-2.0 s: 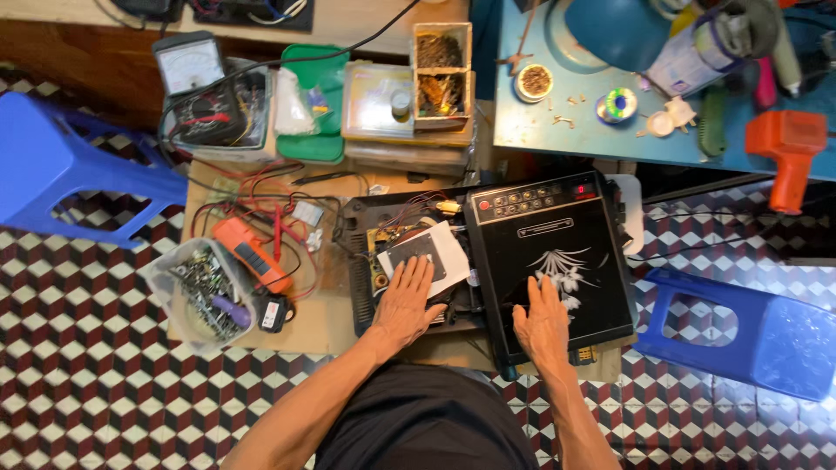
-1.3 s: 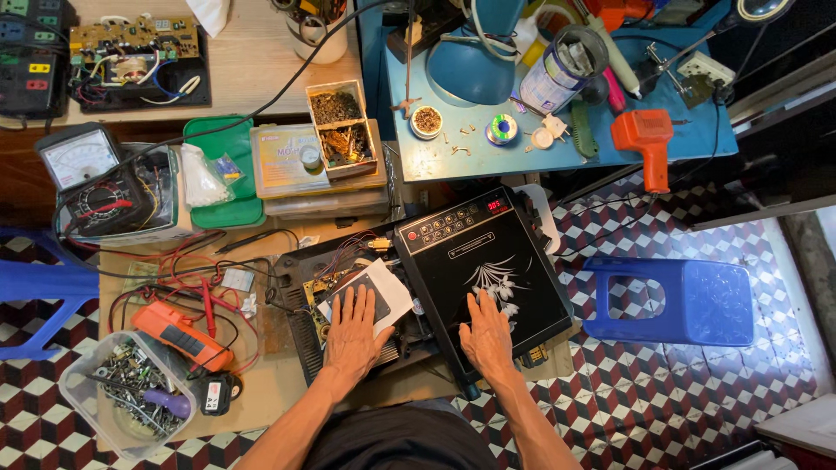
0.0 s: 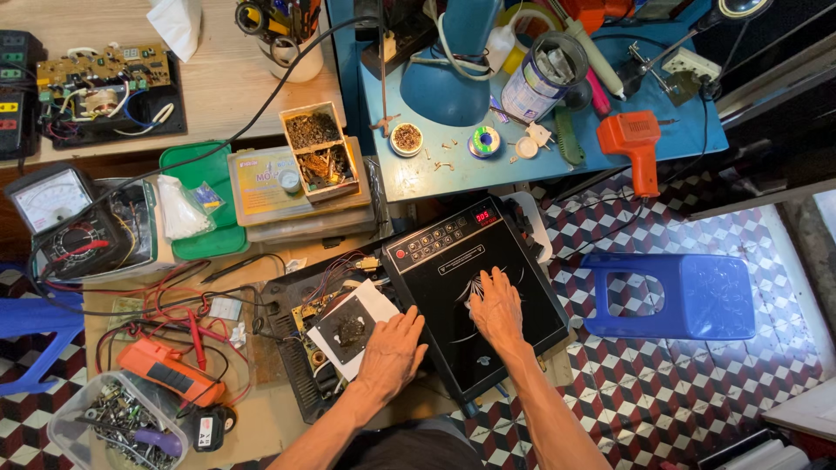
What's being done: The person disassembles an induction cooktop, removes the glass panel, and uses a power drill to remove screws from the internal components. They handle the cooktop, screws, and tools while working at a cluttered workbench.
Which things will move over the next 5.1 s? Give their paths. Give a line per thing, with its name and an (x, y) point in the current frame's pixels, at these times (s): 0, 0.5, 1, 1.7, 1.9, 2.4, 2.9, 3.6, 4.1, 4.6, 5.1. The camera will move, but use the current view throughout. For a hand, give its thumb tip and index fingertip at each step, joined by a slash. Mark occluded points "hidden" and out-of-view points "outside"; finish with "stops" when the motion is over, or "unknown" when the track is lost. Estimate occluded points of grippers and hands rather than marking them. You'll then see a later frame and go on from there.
left hand: (422, 348)/(418, 316) (442, 356)/(436, 299) (438, 354)/(436, 299) (445, 359)/(435, 297) stops
right hand: (476, 294)/(486, 271) (481, 250)/(494, 227) (442, 274)/(449, 249) stops

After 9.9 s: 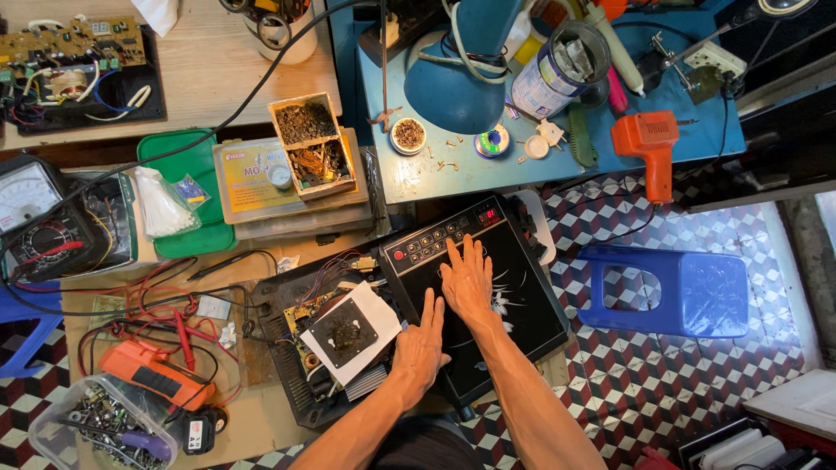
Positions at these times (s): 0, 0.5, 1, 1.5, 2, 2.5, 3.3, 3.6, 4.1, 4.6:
left hand: (447, 363)/(434, 300) (446, 364)/(434, 300) (448, 362)/(435, 299) (447, 361)/(437, 298) (433, 360)/(436, 299) (467, 293)/(450, 256) (449, 211)/(464, 191) (449, 215)/(465, 194) (449, 218)/(463, 202) (443, 323)/(451, 288)
right hand: (444, 268)/(451, 240) (444, 266)/(452, 240) (443, 268)/(451, 239) (447, 264)/(459, 238) (459, 251)/(468, 225) (453, 237)/(462, 214) (458, 233)/(467, 212) (459, 236)/(467, 215) (453, 232)/(462, 210) (461, 243)/(468, 217)

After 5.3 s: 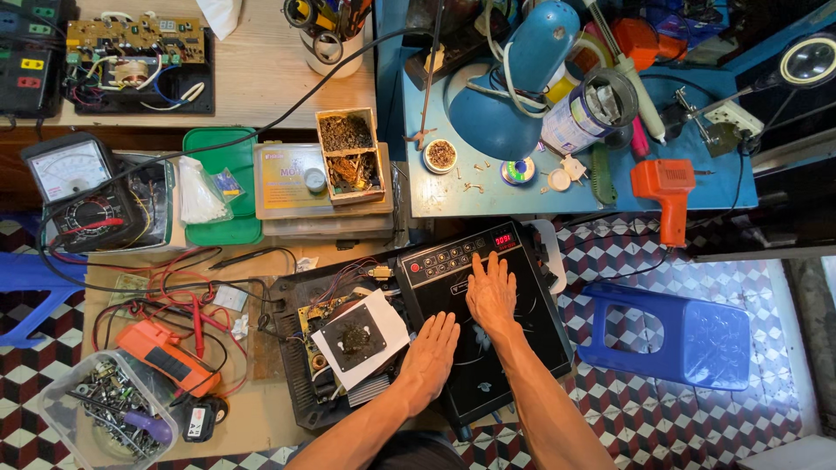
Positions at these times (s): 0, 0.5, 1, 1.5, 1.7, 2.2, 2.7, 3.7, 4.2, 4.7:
left hand: (439, 357)/(454, 320) (440, 359)/(453, 322) (439, 359)/(452, 322) (436, 363)/(451, 325) (436, 360)/(450, 323) (436, 370)/(432, 331) (325, 380)/(321, 380) (307, 372)/(304, 372) (358, 294)/(360, 285) (415, 90)/(408, 76)
right hand: (471, 278)/(477, 254) (470, 278)/(477, 253) (469, 279)/(476, 255) (468, 280)/(476, 255) (466, 284)/(474, 260) (458, 306)/(465, 282) (412, 340)/(417, 320) (435, 374)/(433, 381) (480, 305)/(498, 279) (480, 189)/(486, 169)

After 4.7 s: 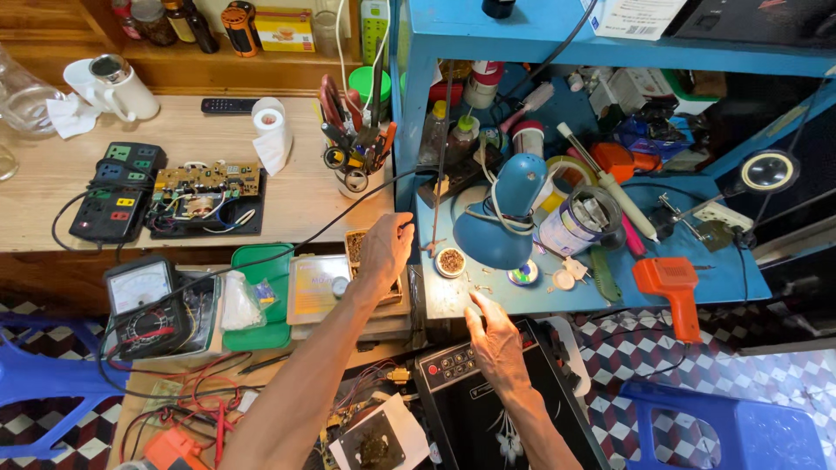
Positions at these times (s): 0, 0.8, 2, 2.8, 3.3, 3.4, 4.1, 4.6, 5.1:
cream power plug with black cord: (441, 185) (438, 189) (431, 189) (430, 186) (431, 186) (433, 186) (385, 187) (272, 351) (247, 374)
left hand: (412, 226)/(407, 215) (441, 188)/(444, 186) (438, 189)/(429, 187) (439, 187)/(426, 185) (442, 183)/(428, 181) (436, 185)/(427, 180) (395, 182)/(391, 191) (284, 349)/(277, 342) (324, 463)/(305, 449)
right hand: (470, 310)/(475, 291) (454, 282)/(451, 261) (502, 367)/(512, 348) (490, 428)/(503, 410) (487, 431)/(499, 411) (487, 431)/(499, 411) (476, 429)/(487, 409) (458, 459)/(471, 431) outside

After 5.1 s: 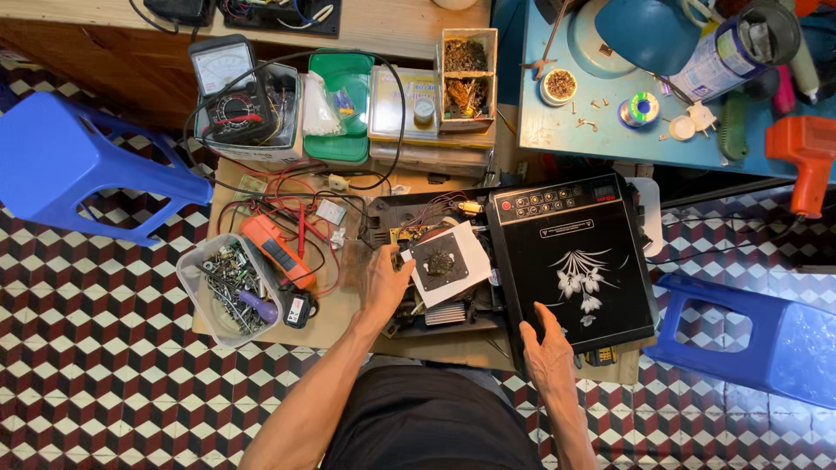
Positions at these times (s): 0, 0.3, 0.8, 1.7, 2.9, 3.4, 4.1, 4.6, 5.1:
black square metal plate on white paper: (441, 261) (443, 258) (445, 255) (445, 253) (741, 316) outside outside outside hidden
left hand: (412, 259)/(395, 246) (417, 258)/(400, 250) (419, 250)/(403, 248) (423, 241)/(415, 241) (777, 269)/(776, 275) outside (566, 350)/(542, 335) (555, 376)/(537, 365) (477, 345)/(472, 340)
right hand: (525, 323)/(541, 303) (527, 349)/(543, 331) (520, 348)/(536, 328) (533, 353)/(547, 333) (830, 322)/(749, 293) outside outside (763, 284)/(759, 274) (694, 337)/(691, 329)

